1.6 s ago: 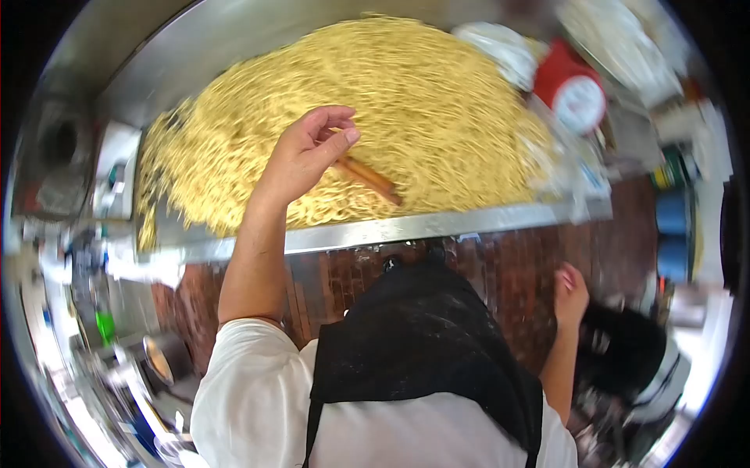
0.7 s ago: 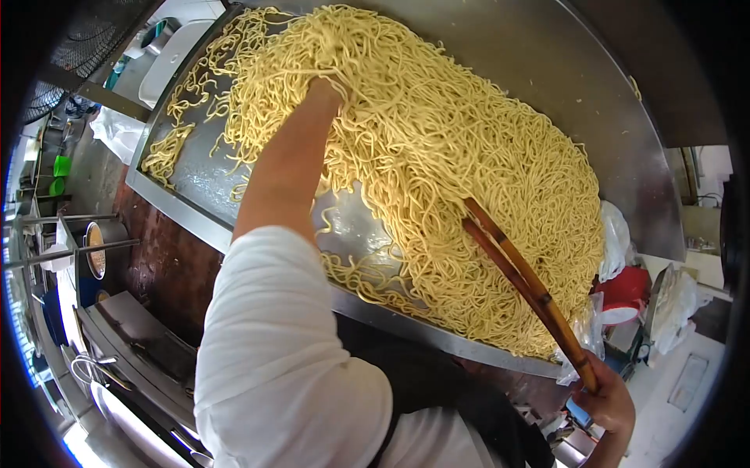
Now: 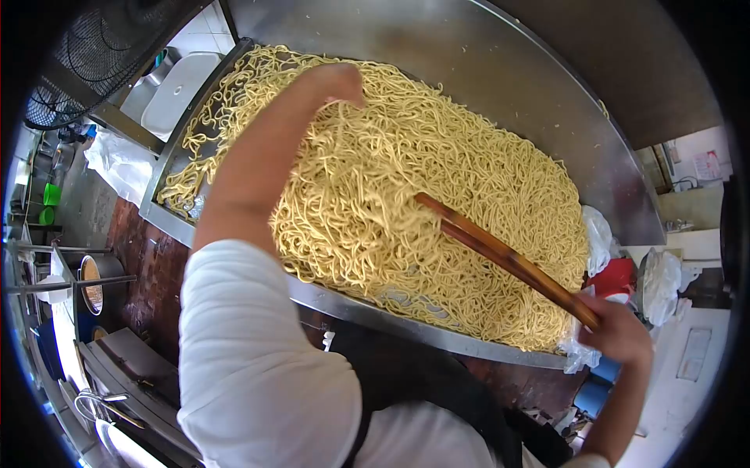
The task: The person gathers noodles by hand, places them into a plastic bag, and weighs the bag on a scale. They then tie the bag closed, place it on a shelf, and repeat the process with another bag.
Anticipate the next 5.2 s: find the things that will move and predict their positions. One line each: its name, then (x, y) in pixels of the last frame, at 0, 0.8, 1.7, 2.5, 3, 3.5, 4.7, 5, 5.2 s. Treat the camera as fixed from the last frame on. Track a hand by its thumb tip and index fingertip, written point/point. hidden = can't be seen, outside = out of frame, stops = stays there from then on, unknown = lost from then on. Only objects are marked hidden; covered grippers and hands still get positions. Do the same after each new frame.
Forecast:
pair of long wooden sticks: (506, 257) (492, 247) (462, 261) (462, 269) (454, 257) (464, 273) (464, 280) stops
heap of yellow noodles: (398, 199) (392, 197) (381, 193) (478, 236) stops
left hand: (357, 112)/(351, 96) (377, 148)/(371, 124) (262, 92)/(259, 91) (216, 63)/(219, 66) (152, 145)/(160, 146) (301, 246)/(308, 220) (527, 336)/(528, 324) (542, 348)/(541, 337) (553, 358)/(552, 348)
right hand: (585, 336)/(577, 296) (548, 335)/(542, 293) (480, 313)/(487, 301) (457, 304)/(470, 296) (447, 283)/(461, 273) (466, 323)/(483, 313) (657, 359)/(656, 353) (672, 303)/(668, 307) (676, 289)/(669, 292)

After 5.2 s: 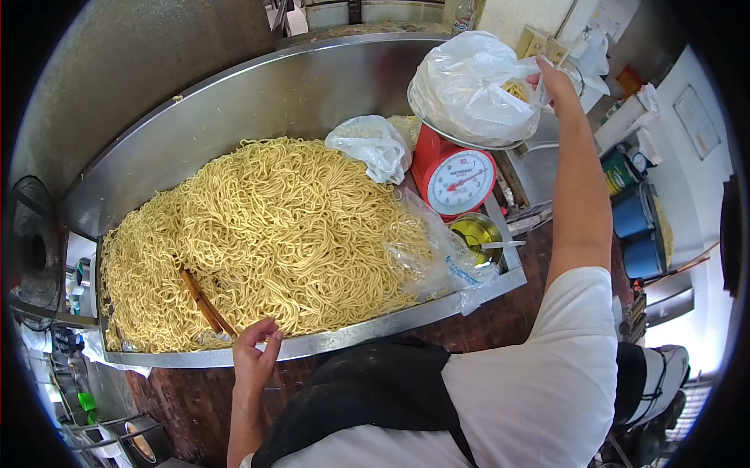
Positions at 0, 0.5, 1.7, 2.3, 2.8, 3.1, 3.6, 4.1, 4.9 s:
white plastic bag full of noodles: (477, 90) (478, 101) (263, 307) (297, 339) (313, 327) (305, 327) (303, 337) (309, 323) (291, 339)
left hand: (277, 334)/(271, 322) (284, 353)/(275, 341) (303, 370)/(219, 296) (286, 315)/(285, 307) (288, 318)/(286, 308) (267, 314)/(267, 301) (297, 337)/(277, 319) (297, 327)/(286, 318) (300, 325)/(273, 298)
right hand: (528, 60)/(532, 77) (523, 14)/(519, 19) unknown

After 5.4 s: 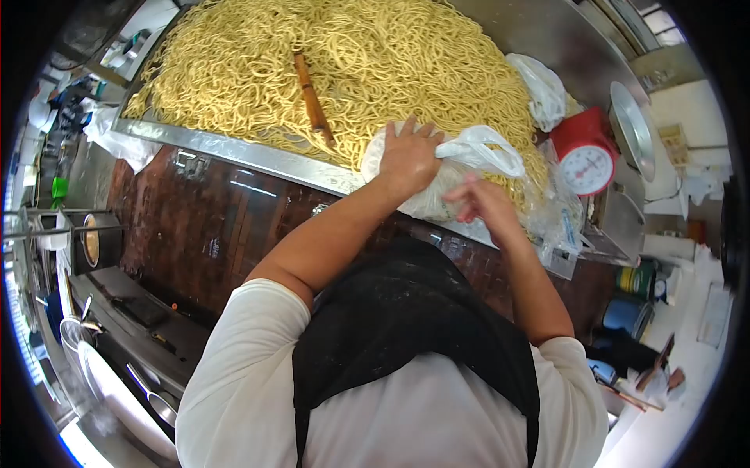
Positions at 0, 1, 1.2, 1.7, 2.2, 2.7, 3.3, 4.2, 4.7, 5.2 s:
white plastic bag full of noodles: (422, 175) (421, 179) (422, 175) (430, 179) (441, 182) (437, 179) (438, 176) (428, 177) stops
left hand: (439, 159)/(441, 135) (437, 163)/(435, 138) (440, 159)/(440, 135) (429, 153)/(437, 134) (440, 160)/(434, 176) (431, 158)/(437, 153) (428, 157)/(444, 141) (439, 166)/(433, 173) (433, 155)/(424, 161) (434, 161)/(433, 155)
right hand: (465, 181)/(457, 184) (436, 180)/(433, 144) (440, 171)/(451, 153) (444, 164)/(434, 154) (430, 175)/(428, 185) (445, 164)/(452, 168) (437, 141)/(436, 124) (437, 165)/(439, 167) (444, 175)/(440, 186) (450, 122)/(445, 134)

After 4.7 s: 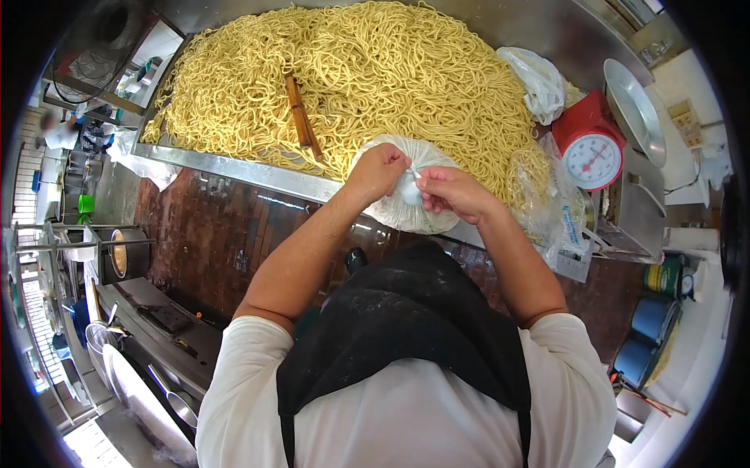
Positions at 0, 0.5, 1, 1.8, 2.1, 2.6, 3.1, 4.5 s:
white plastic bag full of noodles: (408, 185) (403, 184) (402, 184) (406, 185) (402, 187) (397, 190) (391, 187) (403, 215)
left hand: (410, 161)/(404, 168) (411, 168)/(410, 161) (412, 172)/(417, 164) (414, 171)/(407, 163) (403, 173)/(400, 164) (388, 170)/(397, 158) (396, 166)/(388, 172) (412, 183)/(403, 177)
right hand: (418, 180)/(417, 192) (419, 127)/(415, 140) (431, 152)/(428, 166) (420, 160)/(423, 170) (416, 156)/(412, 157) (404, 160)/(406, 138) (405, 168)/(402, 158) (405, 181)/(416, 192)

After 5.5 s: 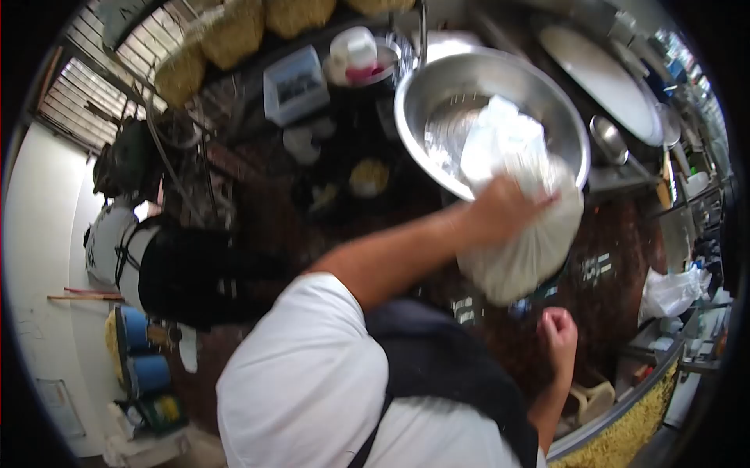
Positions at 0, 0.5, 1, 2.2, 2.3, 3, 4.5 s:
white plastic bag full of noodles: (521, 240) (268, 97) (181, 49) (221, 9) (223, 2) hidden hidden
white plastic bag with green print: hidden hidden hidden hidden hidden (521, 141) (583, 132)
left hand: (551, 201)/(541, 199) (182, 20)/(178, 50) (130, 30)/(133, 44) outside/(221, 2) outside (483, 161)/(494, 157) (568, 94)/(571, 115)
right hand: (546, 315)/(546, 315) (553, 278)/(551, 278) (498, 197)/(498, 198) (388, 104)/(397, 110) (398, 118)/(408, 124) (536, 162)/(532, 160) (636, 196)/(641, 193)

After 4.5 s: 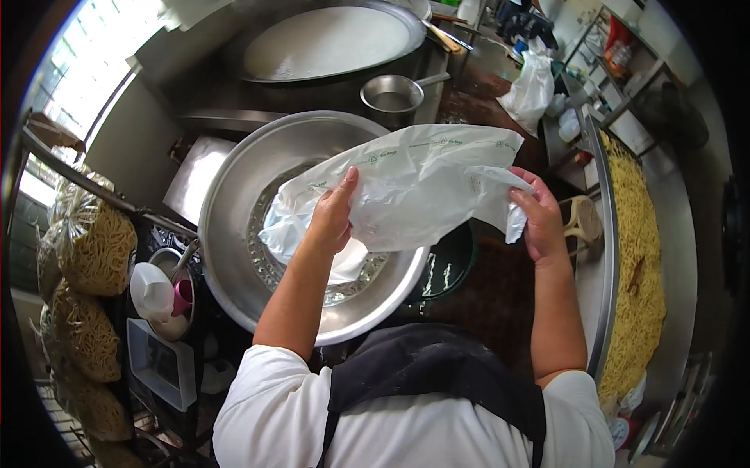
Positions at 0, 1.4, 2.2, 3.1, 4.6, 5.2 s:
white plastic bag with green print: (404, 187) (628, 182) (654, 211) (626, 184) (620, 171) (622, 171)
heap of yellow noodles: (635, 269) (635, 269) (635, 269) (618, 248) stops
left hand: (351, 170)/(369, 171) (641, 196)/(639, 200) (643, 188)/(641, 196) (624, 172)/(627, 181) (627, 162)/(627, 164) (624, 163)/(622, 164)
right hand: (514, 190)/(510, 170) (641, 192)/(647, 185) (675, 209)/(676, 209) (633, 180)/(637, 184) (646, 193)/(648, 190) (635, 178)/(635, 174)

